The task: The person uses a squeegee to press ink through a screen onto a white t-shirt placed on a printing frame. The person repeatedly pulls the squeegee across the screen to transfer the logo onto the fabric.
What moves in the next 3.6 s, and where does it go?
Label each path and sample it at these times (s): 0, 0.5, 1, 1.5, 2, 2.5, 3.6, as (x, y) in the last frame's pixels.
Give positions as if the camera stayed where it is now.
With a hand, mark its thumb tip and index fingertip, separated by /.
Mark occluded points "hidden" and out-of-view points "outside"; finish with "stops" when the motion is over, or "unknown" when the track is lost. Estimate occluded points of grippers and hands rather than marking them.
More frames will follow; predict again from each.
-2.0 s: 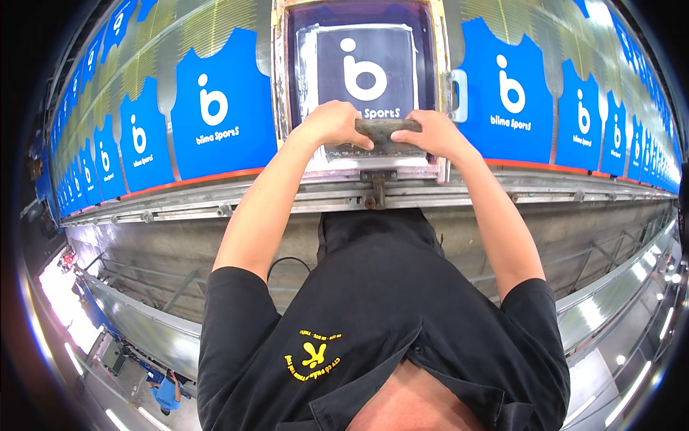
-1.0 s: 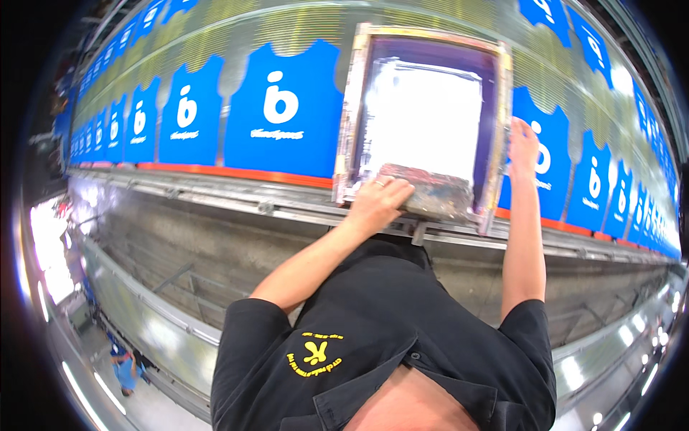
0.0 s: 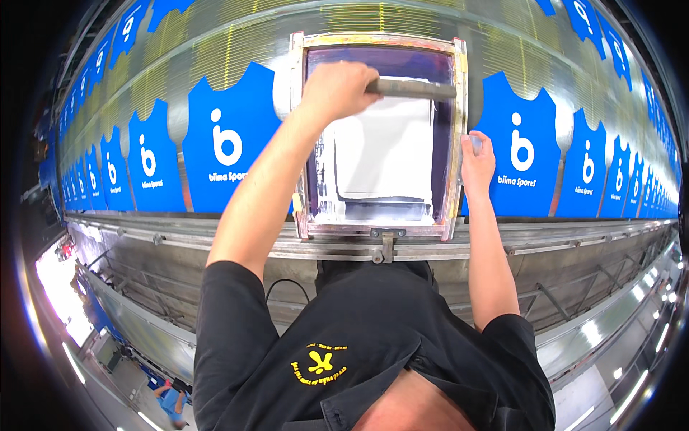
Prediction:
wooden squeegee: (398, 88) (396, 74) (382, 218) (391, 119) (388, 154) (375, 187) (382, 159)
left hand: (376, 98)/(367, 89) (381, 87)/(363, 76) (357, 234)/(364, 216) (377, 135)/(359, 120) (370, 160)/(359, 152) (365, 204)/(344, 189) (360, 173)/(365, 154)
right hand: (465, 136)/(472, 133) (408, 88)/(427, 76) (407, 232)/(410, 220) (409, 135)/(426, 118) (408, 163)/(418, 150) (386, 201)/(405, 188) (479, 127)/(479, 128)

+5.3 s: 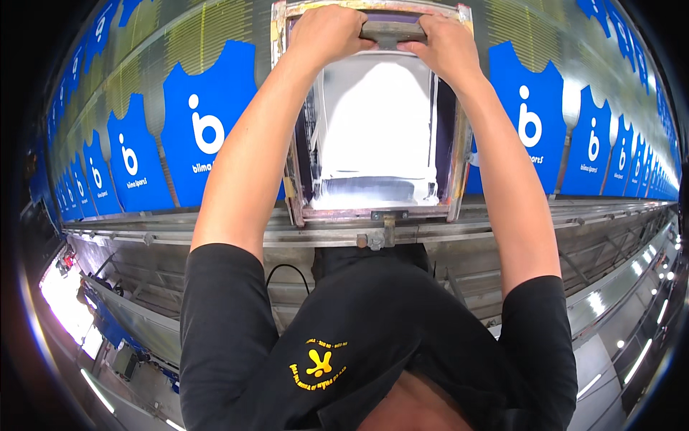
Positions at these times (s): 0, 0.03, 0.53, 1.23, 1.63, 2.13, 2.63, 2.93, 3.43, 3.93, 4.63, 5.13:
wooden squeegee: (385, 32) (383, 38) (381, 198) (386, 40) (387, 187) (397, 170) (389, 63) (379, 60) (360, 207) (225, 203) (199, 70) (201, 143)
screen printing frame: (375, 113) (375, 113) (375, 113) (375, 113) (375, 113) (375, 113) (375, 107) (377, 109) (351, 117) (219, 126) (209, 131) (221, 127)
left hand: (374, 44)/(352, 33) (372, 54)/(352, 42) (354, 213)/(362, 192) (373, 56)/(353, 43) (372, 190)/(356, 181) (391, 190)/(373, 166) (368, 81)/(360, 63) (358, 72)/(356, 62) (337, 223)/(340, 203) (210, 219)/(208, 201) (185, 84)/(181, 75) (193, 147)/(190, 136)
right hand: (402, 48)/(420, 36) (402, 55)/(420, 43) (408, 214)/(408, 200) (400, 53)/(423, 45) (407, 191)/(416, 179) (411, 177)/(432, 167) (478, 105)/(479, 105) (484, 100)/(481, 101) (470, 86)/(468, 82) (292, 104)/(302, 96) (223, 79)/(244, 57) (218, 142)/(219, 137)

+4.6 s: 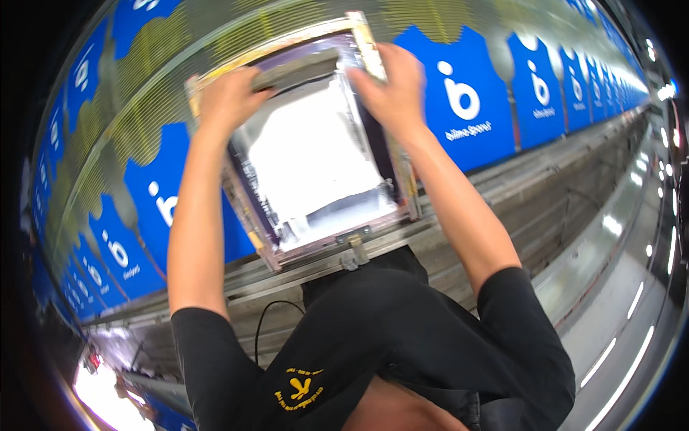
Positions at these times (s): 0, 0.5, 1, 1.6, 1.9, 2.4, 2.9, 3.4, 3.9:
wooden squeegee: (289, 75) (306, 158) (346, 251) (290, 77) (329, 193) (323, 210) (293, 87) (332, 221) (250, 258)
screen printing frame: (305, 145) (307, 144) (307, 144) (307, 144) (307, 144) (307, 144) (315, 137) (315, 140) (214, 179)
left hand: (271, 91)/(258, 83) (289, 167)/(283, 154) (324, 267)/(323, 248) (282, 98)/(261, 91) (315, 202)/(301, 195) (322, 226)/(299, 213) (283, 108)/(275, 90) (314, 239)/(314, 218) (237, 276)/(230, 263)
right hand: (349, 77)/(370, 56) (331, 152)/(340, 143) (369, 249)/(371, 241) (307, 84)/(324, 70) (349, 191)/(356, 177) (337, 209)/(354, 192) (398, 101)/(402, 100) (402, 87)/(405, 86) (280, 141)/(288, 133)

